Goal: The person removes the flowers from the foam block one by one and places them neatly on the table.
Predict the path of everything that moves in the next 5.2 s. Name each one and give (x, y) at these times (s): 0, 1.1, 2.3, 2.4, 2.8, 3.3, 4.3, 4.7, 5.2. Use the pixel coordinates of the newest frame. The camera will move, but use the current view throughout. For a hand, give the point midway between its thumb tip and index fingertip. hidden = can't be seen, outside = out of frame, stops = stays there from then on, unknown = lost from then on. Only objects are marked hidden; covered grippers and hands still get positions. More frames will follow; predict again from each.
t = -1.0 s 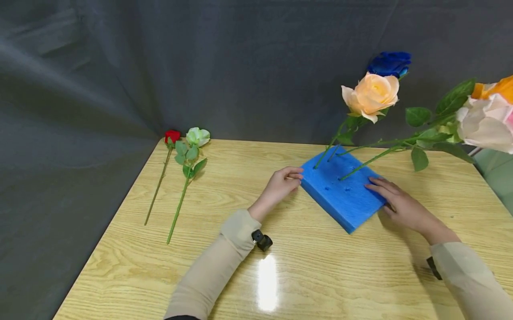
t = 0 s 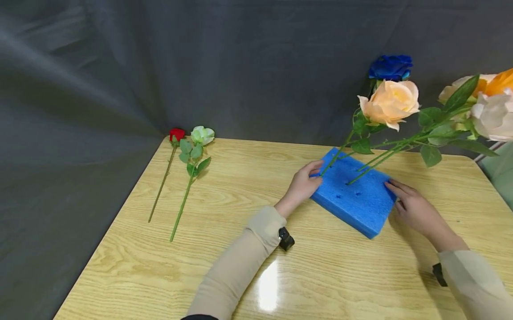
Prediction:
peach rose with short stem: (367, 121) (368, 126) (330, 116) (332, 116) (332, 118) (330, 120) (323, 122) stops
right hand: (396, 189) (370, 206) (380, 204) (381, 204) (377, 204) (374, 203) stops

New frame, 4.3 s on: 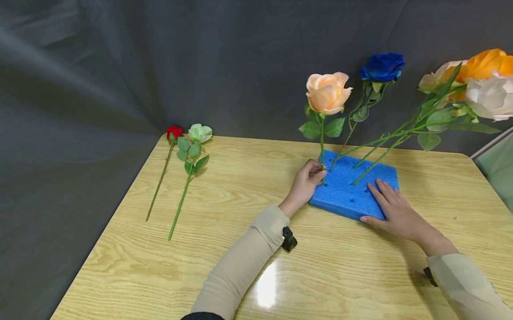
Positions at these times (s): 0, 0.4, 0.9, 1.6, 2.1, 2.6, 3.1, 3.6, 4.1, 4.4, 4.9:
peach rose with short stem: (323, 116) (323, 118) (322, 119) (322, 120) (323, 123) (323, 124) (314, 122) (293, 111) (282, 113) (274, 116) (259, 127)
left hand: (331, 171) (332, 170) (331, 170) (331, 169) (330, 168) (331, 168) (329, 166) (322, 155) (316, 155) (307, 153) (292, 156)

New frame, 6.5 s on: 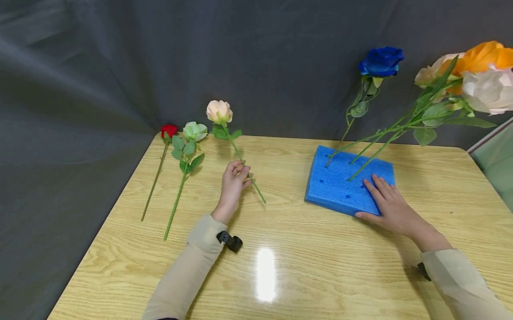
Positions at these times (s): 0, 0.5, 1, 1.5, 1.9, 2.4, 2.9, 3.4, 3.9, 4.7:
peach rose with short stem: (231, 140) (227, 144) (231, 152) (223, 150) (217, 151) (211, 154) (207, 156) (208, 159) stops
left hand: (252, 164) (245, 164) (241, 170) (229, 172) (222, 175) (214, 178) (208, 180) (207, 182) stops

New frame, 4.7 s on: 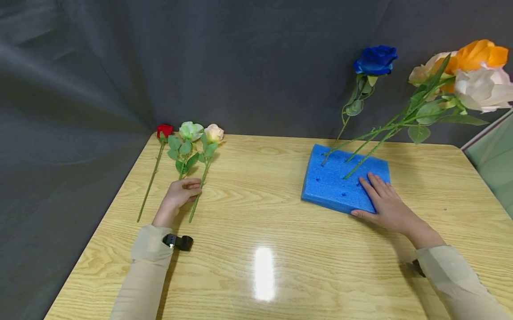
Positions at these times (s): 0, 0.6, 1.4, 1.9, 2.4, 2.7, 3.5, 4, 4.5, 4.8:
left hand: (206, 185) (207, 184) (217, 176) (238, 176) (260, 177) (273, 176) (293, 170) (302, 172) (316, 168) (323, 167)

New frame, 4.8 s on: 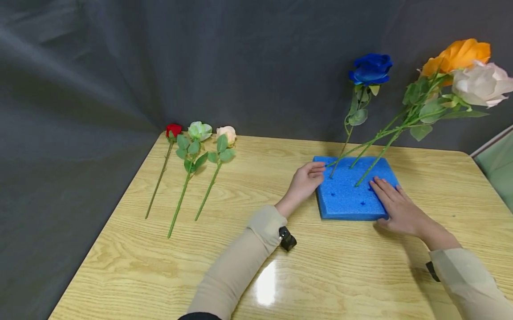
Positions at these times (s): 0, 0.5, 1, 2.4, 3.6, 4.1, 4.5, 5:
blue rose: (360, 106) (360, 106) (360, 106) (386, 134) (305, 124) (295, 127) (288, 127) (270, 125)
left hand: (330, 169) (338, 169) (339, 170) (346, 176) (336, 171) (333, 170) (331, 169) (325, 161)

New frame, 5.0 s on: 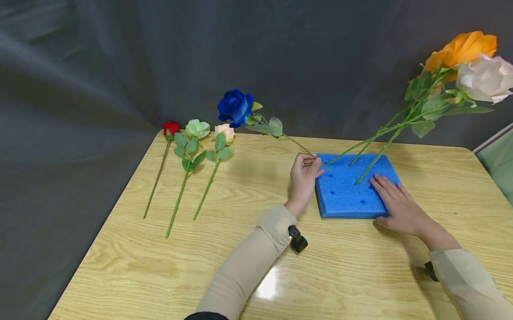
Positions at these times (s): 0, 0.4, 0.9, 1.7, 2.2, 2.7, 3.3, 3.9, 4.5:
blue rose: (266, 124) (269, 131) (271, 128) (271, 131) (263, 134) (252, 143) (242, 150) (241, 155) (239, 158)
left hand: (325, 159) (319, 159) (310, 161) (295, 174) (274, 175) (256, 180) (246, 185) (242, 188) (241, 188)

